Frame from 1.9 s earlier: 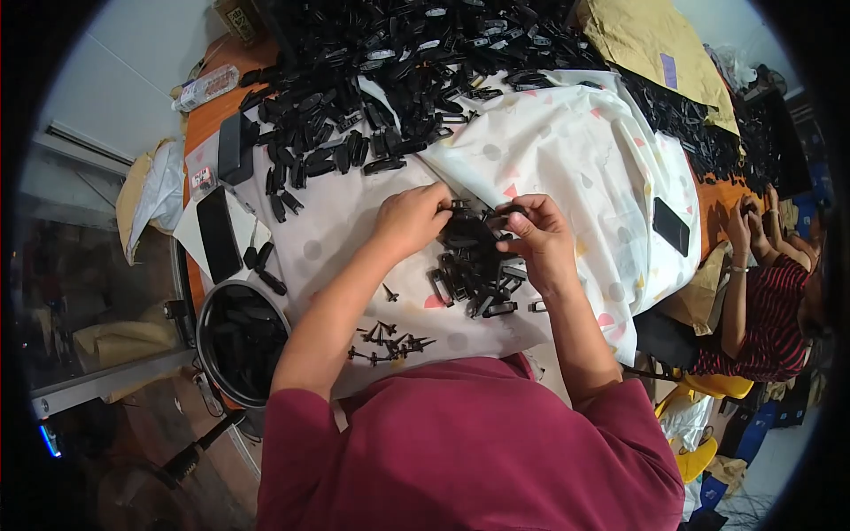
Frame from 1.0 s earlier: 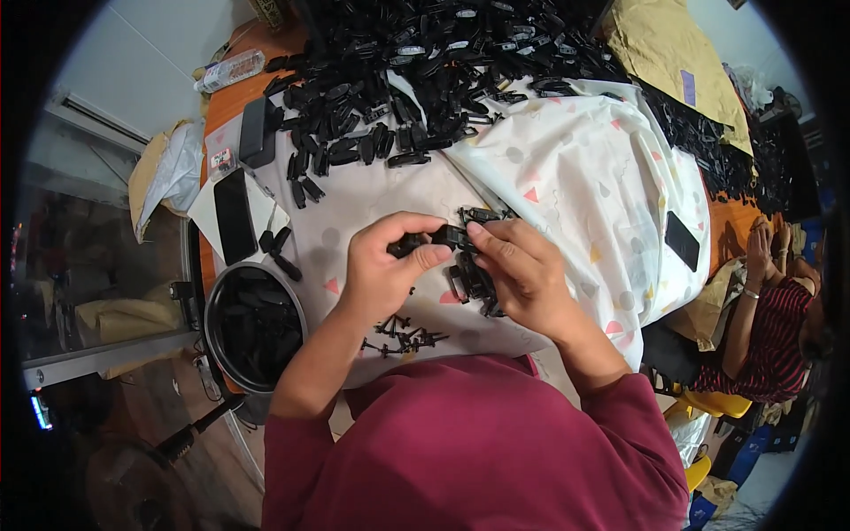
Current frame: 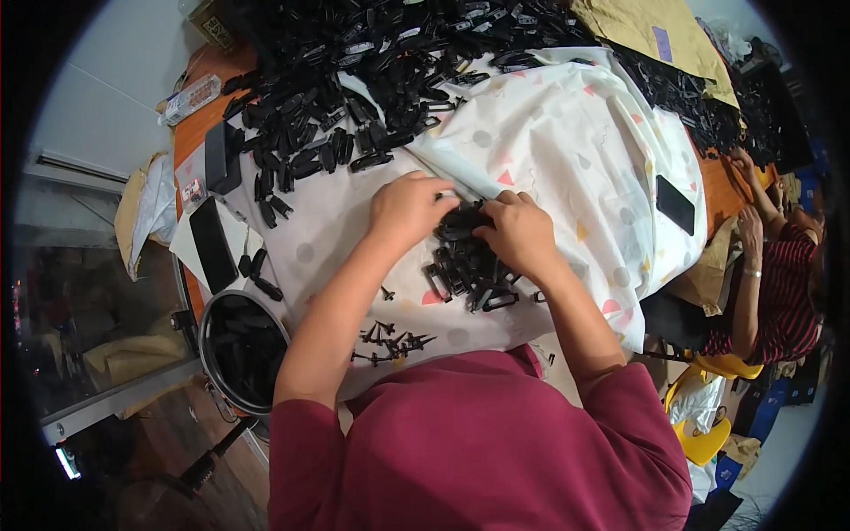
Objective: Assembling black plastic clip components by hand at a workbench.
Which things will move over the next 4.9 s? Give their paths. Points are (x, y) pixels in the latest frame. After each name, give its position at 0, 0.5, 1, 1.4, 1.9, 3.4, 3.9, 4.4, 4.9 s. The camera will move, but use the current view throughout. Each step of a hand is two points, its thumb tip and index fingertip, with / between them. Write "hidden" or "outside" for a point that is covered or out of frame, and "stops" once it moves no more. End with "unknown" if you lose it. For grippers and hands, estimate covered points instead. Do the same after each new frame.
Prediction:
black plastic clip: (404, 216) (394, 211) (379, 244) hidden hidden hidden hidden hidden hidden
black plastic clip piece: hidden hidden hidden hidden hidden (479, 135) (512, 197) (513, 157) (599, 151)
left hand: (447, 197)/(441, 192) (396, 216)/(396, 198) (382, 247)/(379, 223) (431, 254)/(426, 225) (421, 245)/(414, 216) (355, 252)/(352, 229) (432, 200)/(428, 191) (427, 179)/(435, 179) (415, 222)/(415, 211)
right hand: (485, 227)/(491, 216) (488, 204)/(491, 194) (489, 245)/(496, 238) (450, 235)/(459, 214) (447, 246)/(436, 216) (464, 145)/(463, 131) (523, 205)/(511, 188) (519, 160)/(516, 147) (604, 154)/(597, 150)

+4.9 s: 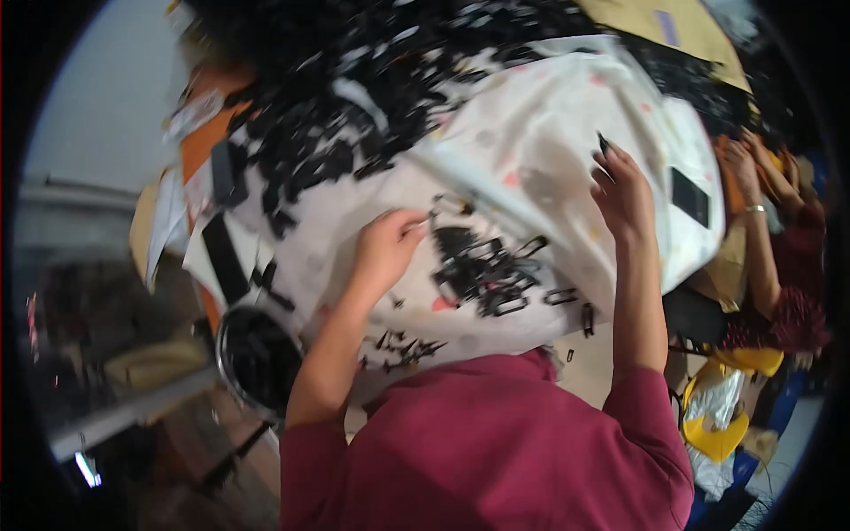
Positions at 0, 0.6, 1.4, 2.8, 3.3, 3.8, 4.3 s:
black plastic clip: hidden (461, 232) (436, 253) hidden hidden hidden hidden
left hand: (420, 230)/(419, 219) (457, 245)/(452, 232) (424, 261)/(416, 236) (460, 286)/(464, 268) (439, 293)/(444, 279) (444, 293)/(436, 263) (438, 283)/(440, 253)
right hand: (610, 150)/(603, 145) (483, 243)/(477, 215) (472, 272)/(449, 241) (530, 235)/(526, 215) (505, 304)/(498, 289) (474, 284)/(463, 258) (456, 287)/(442, 263)

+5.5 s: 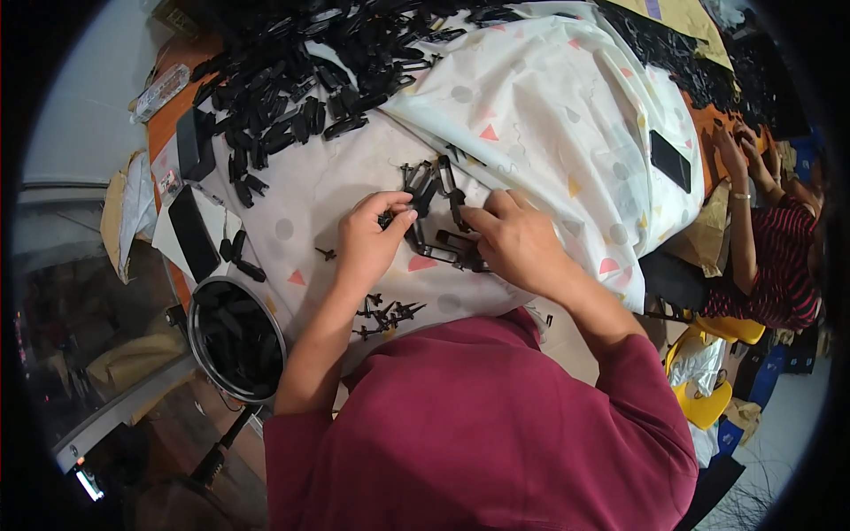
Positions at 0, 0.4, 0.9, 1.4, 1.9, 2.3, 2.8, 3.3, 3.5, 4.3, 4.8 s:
black plastic clip frame: (569, 276) (569, 276) (573, 266) (575, 259) (547, 256) (597, 203) (584, 203) stops
long black plastic clip piece: hidden (565, 131) (647, 96) (647, 96) (647, 96) hidden hidden hidden hidden hidden hidden
black plastic clip: (389, 216) (398, 215) (368, 236) (370, 239) (368, 245) (375, 243) hidden hidden hidden hidden hidden
left hand: (409, 214)/(403, 197) (421, 208)/(418, 198) (389, 231)/(386, 217) (394, 232)/(391, 219) (391, 240)/(389, 228) (396, 240)/(391, 227) (334, 137)/(329, 122) (335, 132)/(336, 124) (368, 100)/(349, 81) (245, 324)/(232, 292) (247, 78)/(224, 74)
right hand: (491, 230)/(469, 202) (590, 128)/(584, 115) (556, 266)/(555, 250) (567, 278)/(574, 258) (559, 269)/(555, 244) (602, 213)/(609, 191) (461, 250)/(459, 217) (461, 215)/(457, 186) (444, 223)/(438, 185) (407, 151)/(400, 129) (400, 38)/(423, 19)

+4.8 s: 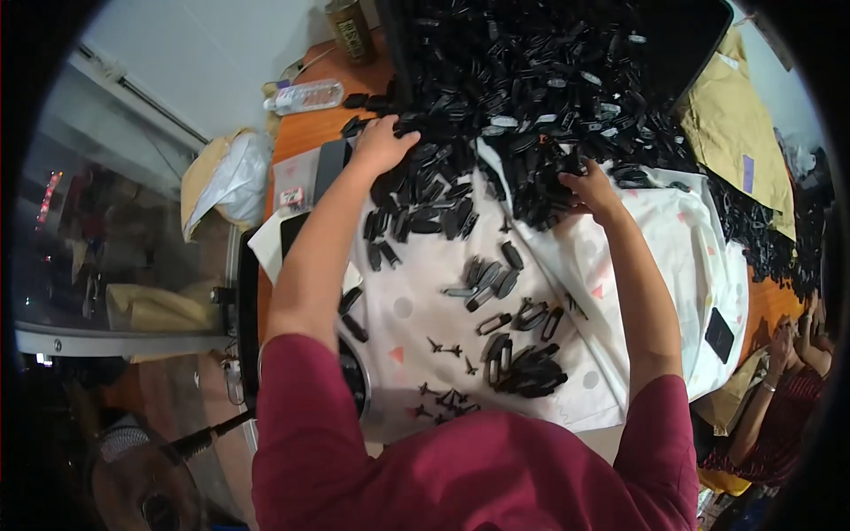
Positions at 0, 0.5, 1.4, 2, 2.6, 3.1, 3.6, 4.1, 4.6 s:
bunch of black plastic clip parts: (438, 179) (465, 186) (494, 334) stops
left hand: (417, 140)/(393, 120) (477, 121)/(437, 121) (466, 321)/(468, 291) (475, 293)/(464, 283) (528, 374)/(528, 344) (525, 369)/(525, 347) (523, 371)/(531, 357) (520, 331)/(525, 317) (515, 310)/(510, 281)
right hand: (559, 173)/(577, 157) (516, 133)/(538, 120) (533, 331)/(531, 299) (546, 379)/(547, 373) (549, 379)/(554, 355) (553, 378)/(554, 362) (528, 384)/(542, 361) (554, 368)/(558, 345) (548, 391)/(554, 387)

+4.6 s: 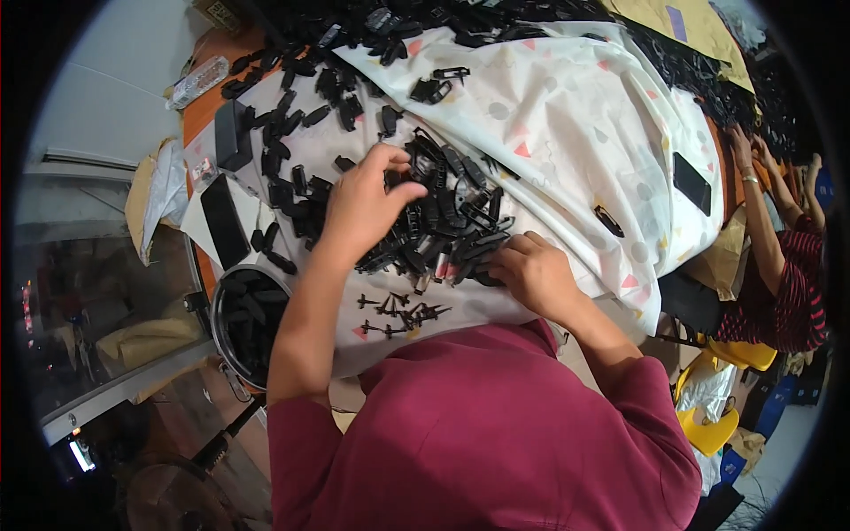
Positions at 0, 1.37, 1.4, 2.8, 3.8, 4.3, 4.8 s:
black plastic clip: hidden hidden hidden (531, 231) (514, 204) (492, 213) hidden
left hand: (420, 191)/(402, 162) (463, 240)/(455, 202) (464, 242)/(456, 204) (401, 149)/(391, 146) (500, 214)/(498, 182) (475, 201)/(493, 198) (362, 153)/(356, 136)
right hand: (501, 274)/(505, 267) (500, 237)/(485, 202) (501, 238)/(485, 203) (525, 242)/(524, 222) (539, 198)/(533, 201) (506, 229)/(507, 203) (506, 282)/(496, 254)

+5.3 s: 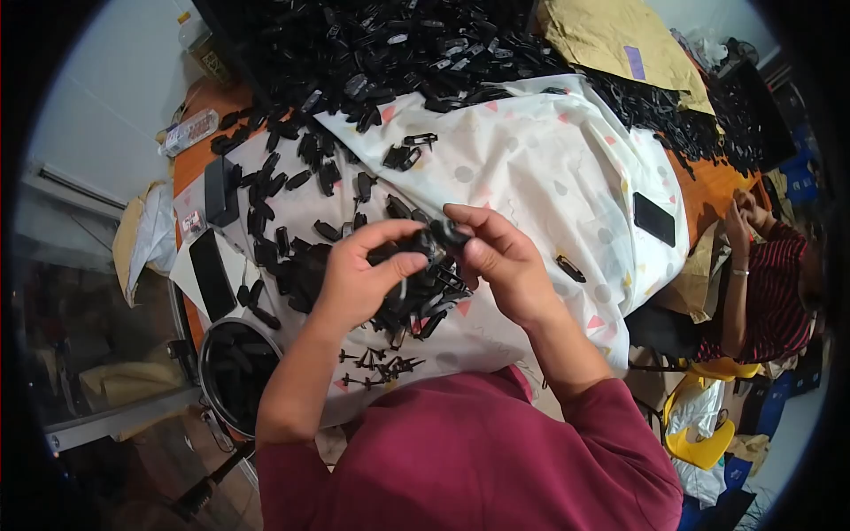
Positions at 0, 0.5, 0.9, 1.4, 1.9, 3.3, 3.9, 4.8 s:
round metal bowl: (242, 377) (242, 377) (242, 377) (242, 377) (229, 385) (161, 374) (245, 373) (250, 370)
black plastic clip frame: (454, 235) (478, 242) (437, 262) (438, 264) hidden hidden hidden hidden
left hand: (420, 257)/(417, 224) (440, 274)/(429, 247) (427, 277)/(419, 250) (421, 267)/(431, 248) (228, 376)/(213, 368) (153, 383)/(146, 380) (200, 394)/(202, 391) (289, 286)/(292, 261)
right hand: (463, 250)/(451, 219) (468, 266)/(483, 226) (456, 277)/(449, 248) (452, 281)/(453, 245) (544, 224)/(530, 201) (491, 275)/(489, 260) (469, 282)/(463, 267) (433, 309)/(429, 285)

